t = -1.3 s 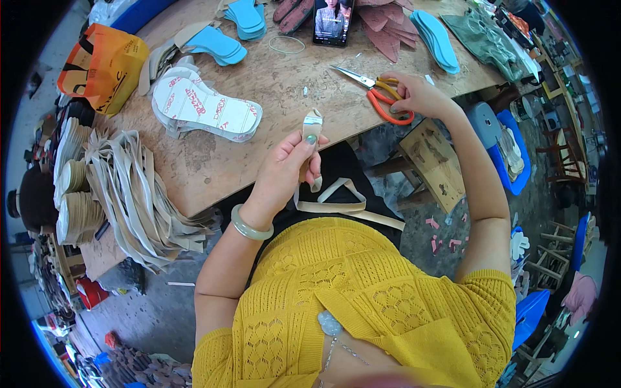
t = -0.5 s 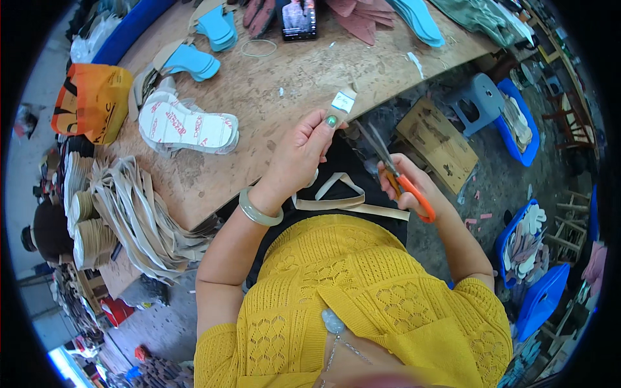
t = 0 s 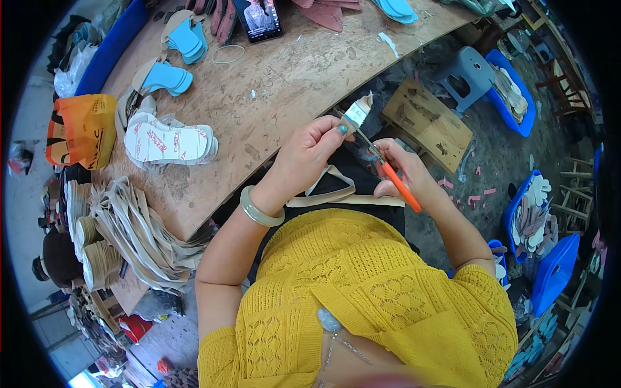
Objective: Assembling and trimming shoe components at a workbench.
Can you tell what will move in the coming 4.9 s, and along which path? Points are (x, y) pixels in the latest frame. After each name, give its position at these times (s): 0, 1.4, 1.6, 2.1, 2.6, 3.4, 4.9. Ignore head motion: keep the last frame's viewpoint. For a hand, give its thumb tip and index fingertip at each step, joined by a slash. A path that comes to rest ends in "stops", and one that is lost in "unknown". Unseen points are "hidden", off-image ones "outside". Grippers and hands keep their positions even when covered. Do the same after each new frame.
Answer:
scissors with orange and yellow handles: (381, 161) (304, 77) stops
long beige binding strip: (328, 196) (276, 213) (274, 216) (273, 217) (294, 212) (283, 214) (268, 218)
blue insole with beige toe cover and white printed back: (169, 142) (152, 143) (110, 130) (202, 206) (210, 180) (207, 181) (197, 196)
left hand: (341, 132)/(351, 141) (227, 209)/(235, 204) (223, 209)/(231, 190) (207, 214)/(207, 169) (207, 168)/(218, 140) (196, 168)/(195, 152) (206, 201)/(194, 167)
right hand: (370, 197)/(375, 149) (183, 151)/(171, 147) (156, 136)/(139, 130) (264, 160)/(252, 155) (241, 104)/(225, 106) (229, 141)/(225, 143) (228, 174)/(221, 167)

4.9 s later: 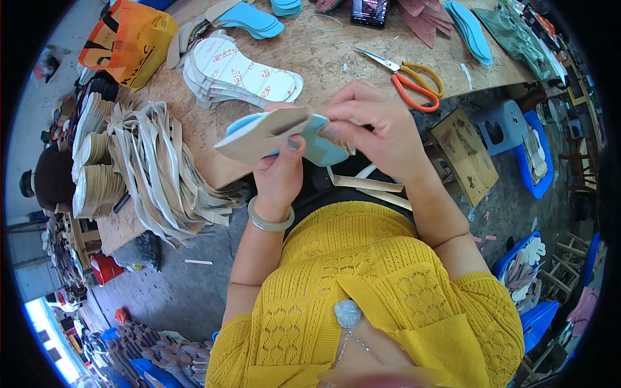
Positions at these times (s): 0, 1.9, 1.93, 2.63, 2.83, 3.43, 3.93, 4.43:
long beige binding strip: (359, 182) (348, 181) (348, 181) (342, 179) (342, 180) (291, 136) (342, 178) (272, 193)
blue insole with beige toe cover and white printed back: (286, 134) (271, 117) (270, 118) (242, 129) (239, 130) (250, 121) (217, 124) (149, 133)
left hand: (299, 141)/(288, 104) (275, 111)/(285, 83) (273, 110)/(287, 82) (215, 122)/(250, 85) (219, 119)/(245, 85) (263, 108)/(271, 100) (251, 114)/(266, 111) (200, 140)/(206, 139)
right hand: (329, 124)/(325, 115) (323, 122)/(309, 110) (326, 123)/(312, 110) (311, 130)/(302, 126) (310, 134)/(302, 130) (304, 148)/(303, 146) (324, 148)/(303, 131) (315, 195)/(294, 156)

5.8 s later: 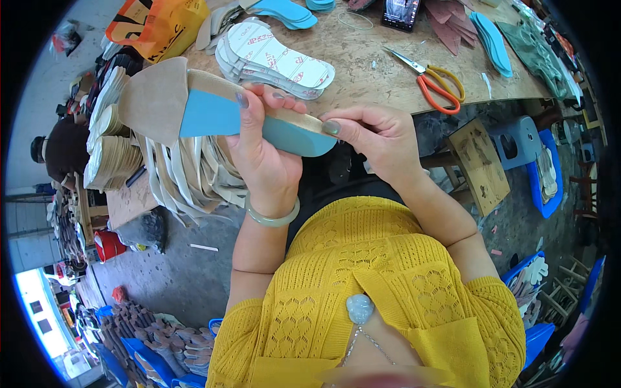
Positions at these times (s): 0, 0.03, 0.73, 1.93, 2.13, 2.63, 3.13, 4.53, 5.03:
long beige binding strip: (306, 122) (307, 122) (389, 168) (365, 92) (358, 94) (310, 100) (310, 99) (320, 123) (277, 135)
blue insole with beige toe cover and white printed back: (223, 113) (224, 112) (271, 103) (321, 124) (323, 125) (303, 116) (308, 122) (275, 125) (226, 140)
left hand: (241, 97)/(258, 88) (242, 97)/(259, 87) (322, 159)/(315, 149) (337, 94)/(344, 89) (325, 91)/(336, 85) (272, 72)/(296, 65) (309, 88)/(311, 81) (286, 112)/(301, 108) (232, 131)/(246, 121)
right hand: (335, 127)/(328, 120) (335, 127)/(328, 120) (353, 114)/(351, 108) (361, 65)/(361, 49) (355, 63)/(351, 45) (326, 112)/(320, 102) (317, 123)/(315, 114) (345, 121)/(337, 111) (307, 128)/(298, 121)

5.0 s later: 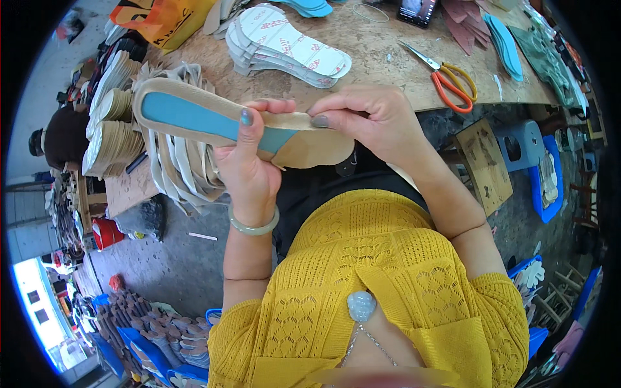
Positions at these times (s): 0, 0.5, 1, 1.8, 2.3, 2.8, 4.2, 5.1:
scissors with orange and yellow handles: (441, 74) (441, 74) (441, 74) (449, 89) (434, 172) (416, 166) (425, 75) (442, 55)
long beige binding strip: (296, 121) (244, 117) (385, 141) (391, 133) (401, 120) (397, 107) (405, 170) (405, 170)
blue insole with beige toe cover and white printed back: (241, 124) (197, 125) (307, 80) (344, 79) (381, 167) (383, 178) (307, 80) (344, 76)
left hand: (248, 115)/(263, 105) (239, 122)/(238, 110) (330, 92)/(338, 81) (366, 101)/(369, 88) (373, 141)/(388, 123) (379, 149)/(392, 127) (337, 85)/(332, 68) (380, 101)/(369, 67)
right hand: (326, 116)/(317, 109) (257, 120)/(258, 117) (365, 80)/(351, 66) (460, 112)/(455, 84) (424, 220)/(424, 159) (396, 196)/(412, 149) (427, 89)/(432, 72) (406, 101)/(415, 90)

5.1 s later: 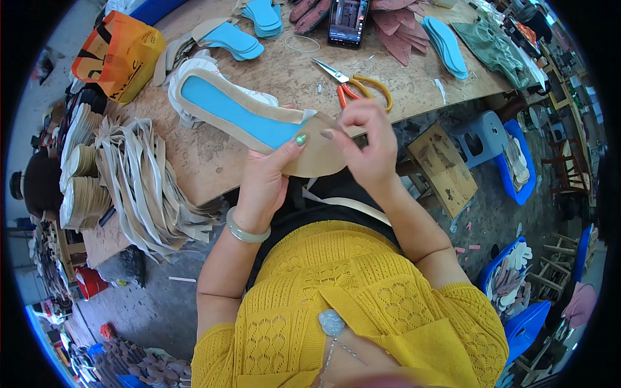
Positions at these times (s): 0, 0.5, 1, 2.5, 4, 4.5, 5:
blue insole with beige toe cover and white printed back: (264, 124) (263, 134) (260, 130) (258, 118) (258, 111) stops
left hand: (302, 142)/(290, 107) (301, 148)/(290, 117) (302, 144)/(289, 113) (280, 137)/(280, 107) (301, 128)/(298, 109) (300, 137)/(300, 117) (304, 145)/(304, 119)
right hand: (328, 135)/(333, 123) (324, 135)/(328, 132) (324, 131)/(328, 121) (331, 108)/(329, 100) (316, 151)/(318, 145) (316, 110)/(312, 109) (326, 115)/(316, 108)

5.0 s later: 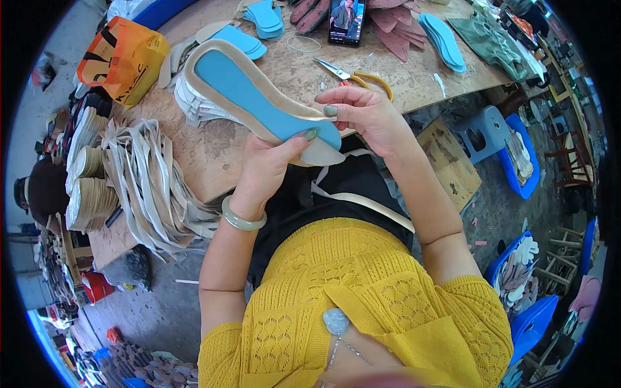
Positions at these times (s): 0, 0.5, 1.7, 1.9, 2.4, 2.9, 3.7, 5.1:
blue insole with beige toe cover and white printed back: (264, 107) (266, 112) (269, 113) (269, 112) (280, 109) (289, 108) (296, 114) (307, 98)
left hand: (309, 136)/(308, 112) (306, 136)/(296, 104) (310, 131)/(302, 106) (309, 131)/(304, 107) (313, 131)/(309, 108) (310, 118)/(316, 107) (297, 110)/(318, 107) (298, 122)/(304, 114)
right hand: (330, 108)/(319, 101) (327, 109)/(319, 104) (332, 119)/(329, 118) (331, 120)/(328, 120) (326, 116)/(331, 115) (324, 114)/(325, 119) (331, 146)/(334, 150) (346, 115)/(340, 117)

